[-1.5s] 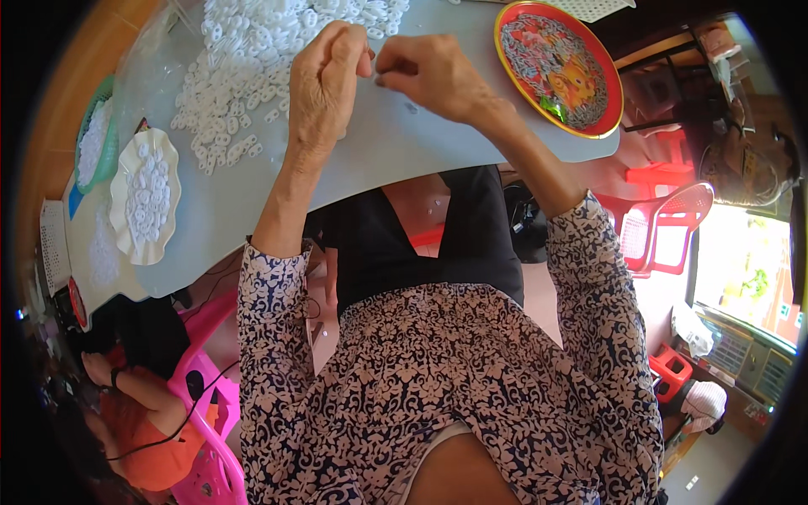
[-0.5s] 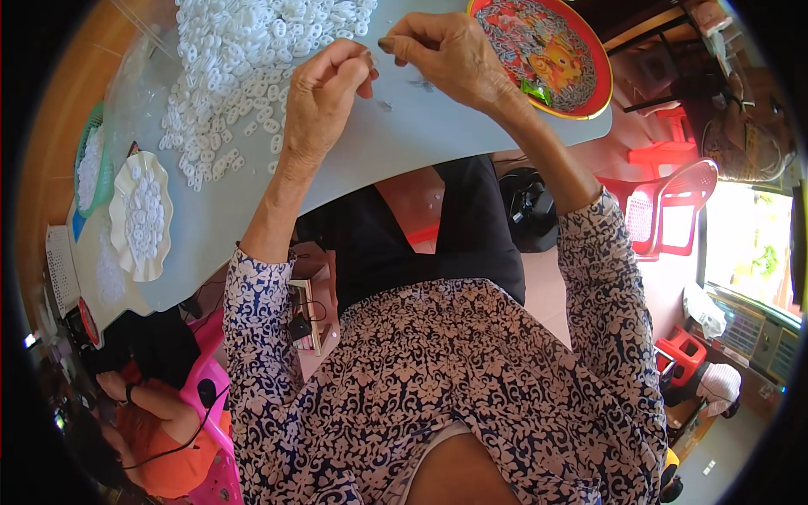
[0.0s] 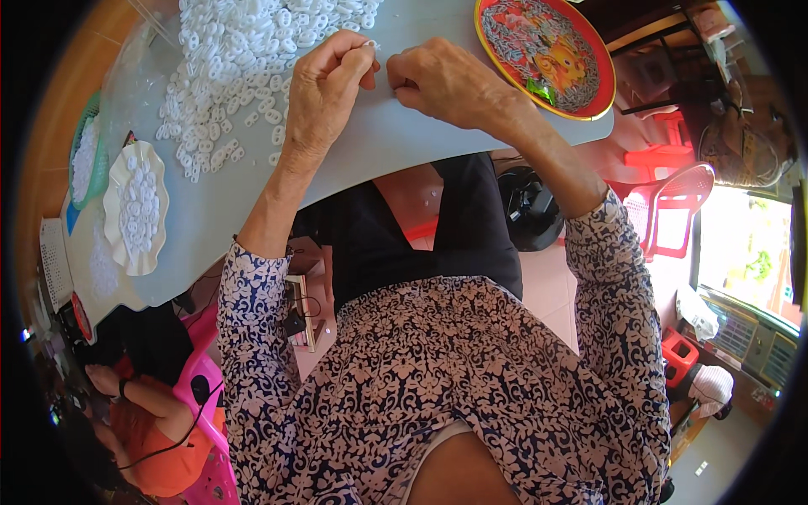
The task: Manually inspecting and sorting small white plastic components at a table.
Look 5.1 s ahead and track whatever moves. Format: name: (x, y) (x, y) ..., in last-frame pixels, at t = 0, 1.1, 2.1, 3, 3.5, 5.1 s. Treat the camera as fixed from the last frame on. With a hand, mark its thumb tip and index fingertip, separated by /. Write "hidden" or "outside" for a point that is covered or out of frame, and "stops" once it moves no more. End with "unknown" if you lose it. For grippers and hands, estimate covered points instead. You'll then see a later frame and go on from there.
white oval plastic piece: (371, 45) (373, 48) (373, 53) (398, 73) stops
left hand: (368, 48)/(373, 60) (372, 55)/(377, 64) (370, 54)/(375, 65) (394, 70)/(396, 85) (392, 68)/(395, 83) (395, 79)/(395, 85)
right hand: (407, 88)/(406, 83) (415, 73)/(415, 67) (427, 14)/(428, 14) (418, 63)/(420, 41) (419, 64)/(423, 40) (407, 63)/(411, 75)

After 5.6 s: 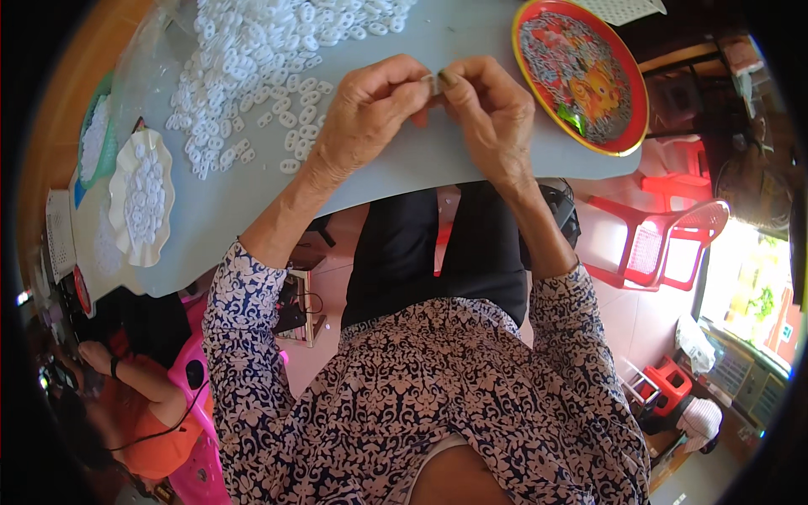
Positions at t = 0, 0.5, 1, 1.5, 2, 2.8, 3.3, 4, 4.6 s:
white oval plastic piece: (432, 83) (442, 68) (446, 65) (419, 62) hidden hidden hidden hidden (414, 95)
white oval plastic piece: hidden hidden hidden hidden (359, 76) (360, 80) (379, 76) (420, 84) (417, 84)
left hand: (427, 86)/(430, 95) (423, 79)/(422, 82) (319, 78)/(308, 81) (315, 79)/(308, 79) (348, 76)/(360, 72) (348, 75)/(361, 70) (370, 69)/(376, 61) (411, 73)/(407, 84) (410, 69)/(403, 92)
right hand: (443, 79)/(443, 79) (445, 70)/(444, 73) (449, 70)/(446, 67) (422, 67)/(422, 67) (392, 94)/(384, 81) (374, 97)/(372, 68) (391, 97)/(389, 65) (424, 97)/(422, 71) (411, 106)/(414, 72)

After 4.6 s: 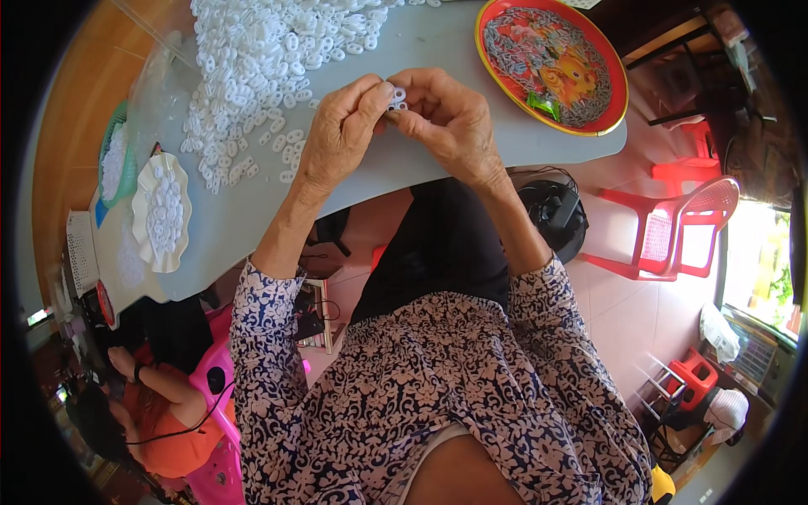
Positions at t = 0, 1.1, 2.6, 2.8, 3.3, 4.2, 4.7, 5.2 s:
white oval plastic piece: (396, 106) (403, 98) (405, 101) (406, 103) (408, 106) (410, 108) (415, 96) hidden
white oval plastic piece: (398, 96) (402, 90) (406, 91) (408, 95) (408, 101) (411, 103) (415, 94) hidden
left hand: (389, 83)/(388, 104) (388, 85)/(396, 103) (391, 86)/(400, 105) (391, 87)/(399, 107) (393, 90)/(393, 115) (392, 96)/(401, 115) (397, 95)/(402, 110) (379, 92)/(397, 123)
right hand: (395, 116)/(394, 85) (404, 108)/(409, 79) (403, 109)/(410, 78) (400, 114)/(404, 87) (405, 112)/(413, 98) (403, 123)/(413, 100) (413, 103)/(414, 92) outside/(466, 3)

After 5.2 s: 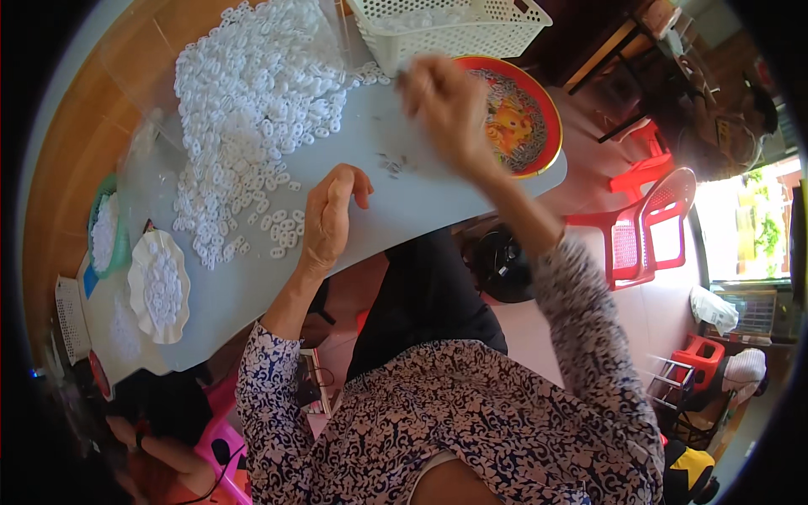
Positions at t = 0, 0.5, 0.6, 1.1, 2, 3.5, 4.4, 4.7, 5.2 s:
left hand: (341, 171)/(360, 195) (341, 160)/(364, 187) (341, 159)/(364, 187) (350, 158)/(368, 189) (356, 155)/(371, 184) (316, 147)/(330, 149) (322, 149)/(334, 154) (320, 149)/(331, 153) (324, 152)/(339, 155)
right hand: (408, 73)/(405, 80) (379, 103)/(382, 101) (384, 108)/(385, 106) (360, 109)/(357, 107) (338, 133)/(342, 126) (339, 129)/(342, 132) (374, 161)/(371, 158) (373, 156)/(367, 151) (369, 160)/(367, 152)

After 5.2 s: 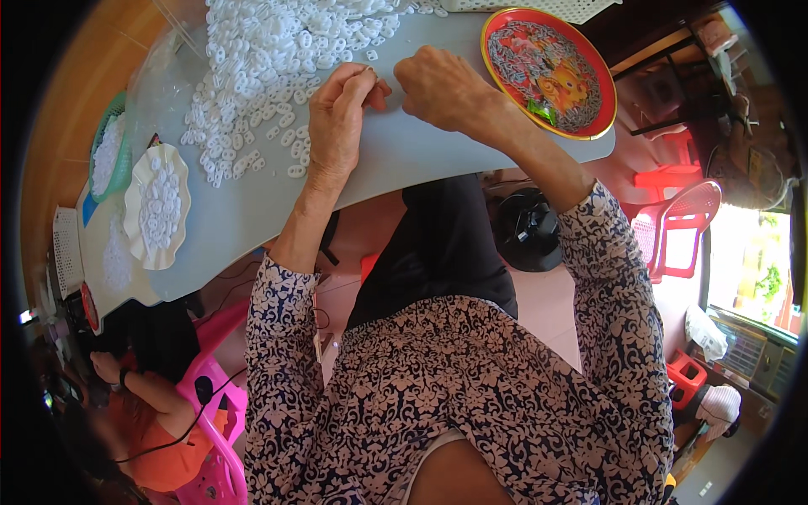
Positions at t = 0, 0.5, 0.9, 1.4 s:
left hand: (365, 73)/(381, 80) (386, 87)/(396, 102) (400, 91)/(407, 103) (404, 91)/(407, 100)
right hand: (411, 92)/(410, 83) (417, 96)/(410, 99) (422, 83)/(416, 75) (422, 78)/(419, 71)

